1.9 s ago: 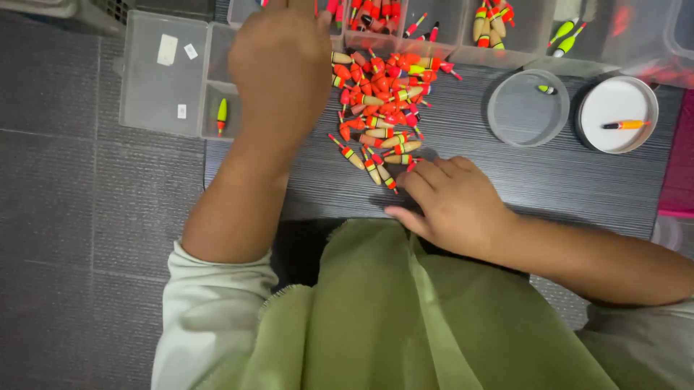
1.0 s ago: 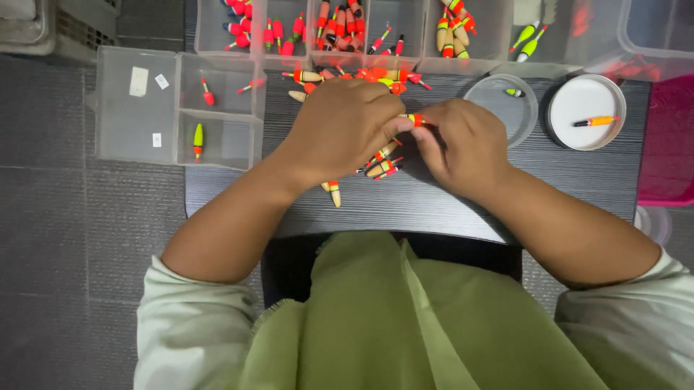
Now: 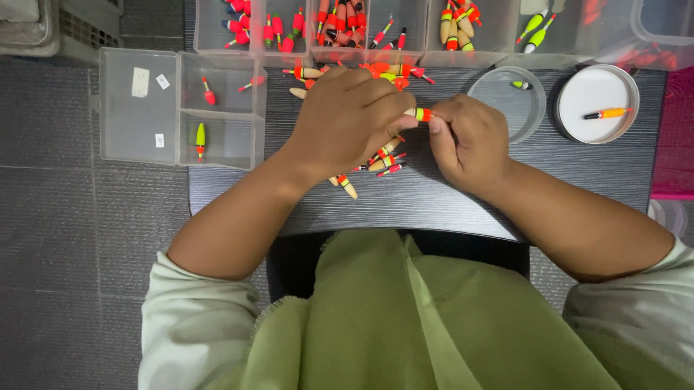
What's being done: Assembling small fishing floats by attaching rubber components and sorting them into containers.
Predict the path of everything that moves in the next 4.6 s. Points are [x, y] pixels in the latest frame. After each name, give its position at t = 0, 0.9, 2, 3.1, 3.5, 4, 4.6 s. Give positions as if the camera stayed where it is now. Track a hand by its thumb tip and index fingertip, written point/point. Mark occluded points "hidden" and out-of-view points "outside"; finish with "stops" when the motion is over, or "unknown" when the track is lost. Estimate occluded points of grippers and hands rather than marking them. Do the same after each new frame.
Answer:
tan float with orange and yellow bands: [420, 114] [422, 110] [420, 98] hidden hidden hidden hidden
slim pink float with black tip: hidden hidden hidden [415, 122] [420, 107] stops
left hand: [412, 117]/[409, 103] [409, 113]/[421, 99] [413, 108]/[417, 78] [407, 117]/[399, 113] [402, 108]/[403, 102] stops
right hand: [432, 120]/[431, 118] [437, 116]/[434, 116] [435, 107]/[435, 102] [413, 121]/[421, 114] [423, 111]/[431, 104] stops

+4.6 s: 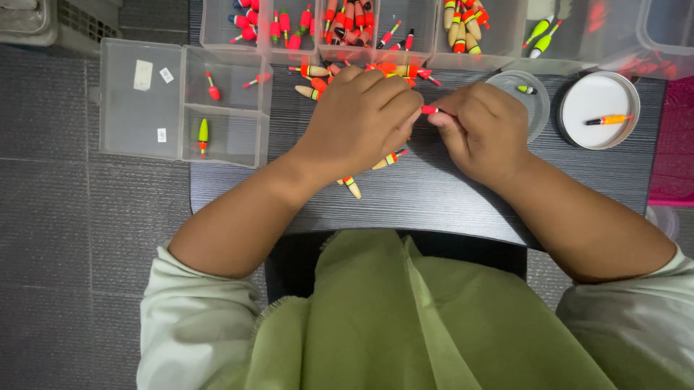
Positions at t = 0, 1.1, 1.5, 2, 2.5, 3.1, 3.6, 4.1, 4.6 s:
slim pink float with black tip: [429, 109] [428, 110] [432, 99] outside stops
tan float with orange and yellow bands: hidden hidden [390, 159] [392, 158] [413, 135] [440, 104] stops
left hand: [410, 109]/[412, 104] [409, 115]/[414, 102] [413, 103]/[420, 87] [377, 66]/[384, 53] [431, 118]/[420, 103] [428, 112]/[433, 94] [433, 112]/[440, 91] stops
right hand: [428, 115]/[439, 104] [431, 113]/[439, 108] [441, 106]/[444, 99] [409, 140]/[412, 122] [431, 131]/[440, 109] [447, 113]/[447, 108] [458, 106]/[445, 112] [458, 107]/[447, 109] [456, 110]/[447, 105]

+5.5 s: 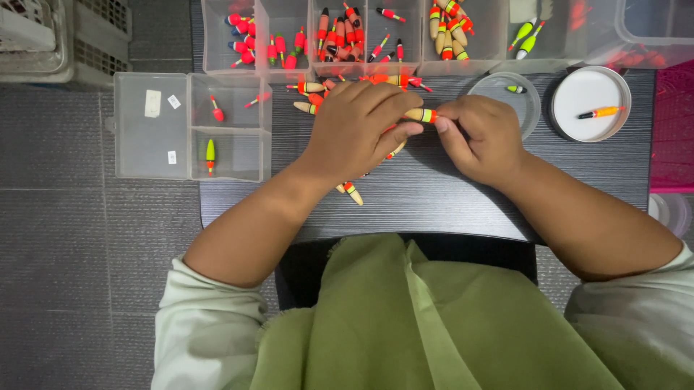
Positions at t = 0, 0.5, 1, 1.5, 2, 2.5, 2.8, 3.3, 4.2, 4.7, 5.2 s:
tan float with orange and yellow bands: [423, 115] [420, 115] [422, 114] [422, 113] [419, 112] [422, 108] [462, 19] hidden hidden hidden hidden
left hand: [420, 128]/[421, 99] [416, 124]/[418, 103] [415, 121]/[421, 101] [412, 121]/[421, 99] [415, 119]/[417, 97] [418, 120]/[423, 89] [399, 97]/[400, 61] [395, 102]/[406, 85] [413, 126]/[410, 107] [418, 125]/[415, 102] [416, 122]/[410, 108]
right hand: [441, 118]/[431, 113] [440, 120]/[431, 113] [438, 118]/[431, 111] [438, 114]/[429, 109] [436, 114]/[429, 109] [436, 118]/[435, 124] [478, 86]/[472, 47] [408, 137]/[408, 129] [425, 122]/[426, 118] stops

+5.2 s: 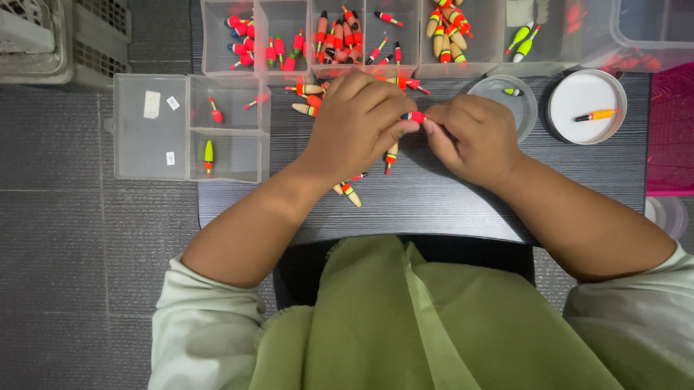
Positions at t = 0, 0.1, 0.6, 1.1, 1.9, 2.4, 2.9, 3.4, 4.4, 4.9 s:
round red float with dark blue tip: [416, 117] [417, 116] [418, 116] [417, 117] [416, 119] [252, 33] hidden hidden hidden hidden
tan float with orange and yellow bands: [390, 156] [390, 156] [390, 156] [390, 156] [390, 156] [390, 156] [388, 144] [419, 116] stops
left hand: [417, 124]/[411, 111] [415, 121]/[414, 107] [414, 121]/[417, 105] [413, 121]/[415, 107] [413, 122]/[414, 111] [260, 47]/[246, 18] [383, 108]/[373, 87] [396, 124]/[399, 116] [395, 119]/[403, 104] [397, 113]/[401, 104]
right hand: [428, 123]/[428, 120] [427, 121]/[430, 117] [429, 122]/[431, 116] [427, 121]/[428, 116] [426, 124]/[428, 120] [409, 148]/[401, 138] [404, 142]/[406, 128] [423, 120]/[425, 105] [422, 121]/[432, 103] [421, 119]/[431, 107]

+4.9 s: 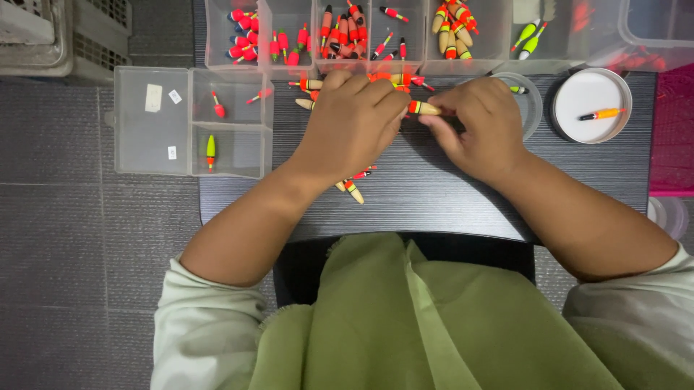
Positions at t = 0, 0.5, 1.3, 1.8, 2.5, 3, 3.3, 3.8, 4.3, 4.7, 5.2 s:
tan float with orange and yellow bands: [422, 108] [423, 109] [422, 113] [425, 113] [427, 114] [466, 69] [464, 45] stops
left hand: [400, 110]/[404, 100] [403, 110]/[404, 103] [401, 118]/[401, 109] [401, 114]/[406, 104] [401, 119]/[405, 106] [404, 115]/[397, 83] [386, 146]/[386, 117] [378, 152]/[387, 119] [395, 117]/[400, 95] [403, 119]/[405, 111] [401, 121]/[405, 111]
right hand: [424, 116]/[435, 104] [425, 115]/[436, 106] [425, 122]/[428, 101] [430, 120]/[438, 114] [435, 114]/[441, 118] [472, 81]/[476, 70] [420, 128]/[415, 105] [401, 135]/[404, 117] [424, 111]/[429, 105] [418, 120]/[430, 116] [416, 123]/[428, 115]

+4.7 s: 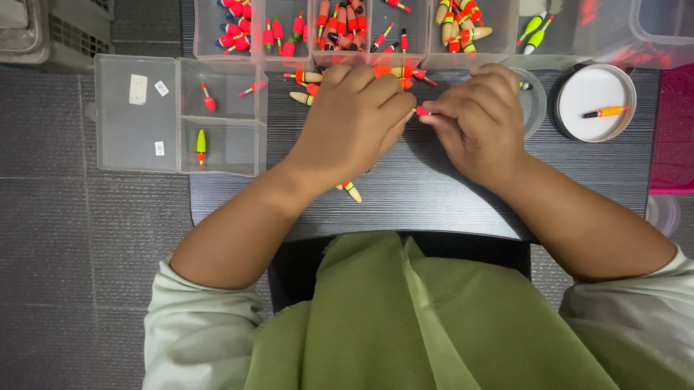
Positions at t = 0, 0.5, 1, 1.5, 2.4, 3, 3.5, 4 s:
slim pink float with black tip: [423, 110] [422, 113] [423, 115] [422, 115] [423, 113] [426, 51] [391, 17] [391, 17]
tan float with orange and yellow bands: [386, 139] [386, 139] [386, 139] [386, 139] [386, 139] [386, 139] [392, 148] [418, 120]
left hand: [405, 111]/[408, 103] [403, 113]/[408, 103] [404, 116]/[406, 109] [406, 115]/[407, 108] [404, 114]/[406, 108] [385, 65]/[383, 44] [396, 83]/[396, 60] [417, 126]/[402, 112]
right hand: [421, 112]/[433, 109] [419, 116]/[431, 107] [421, 114]/[434, 112] [415, 121]/[430, 103] [417, 117]/[431, 103] [439, 59]/[440, 45] [408, 150]/[404, 135] [420, 123]/[420, 109]

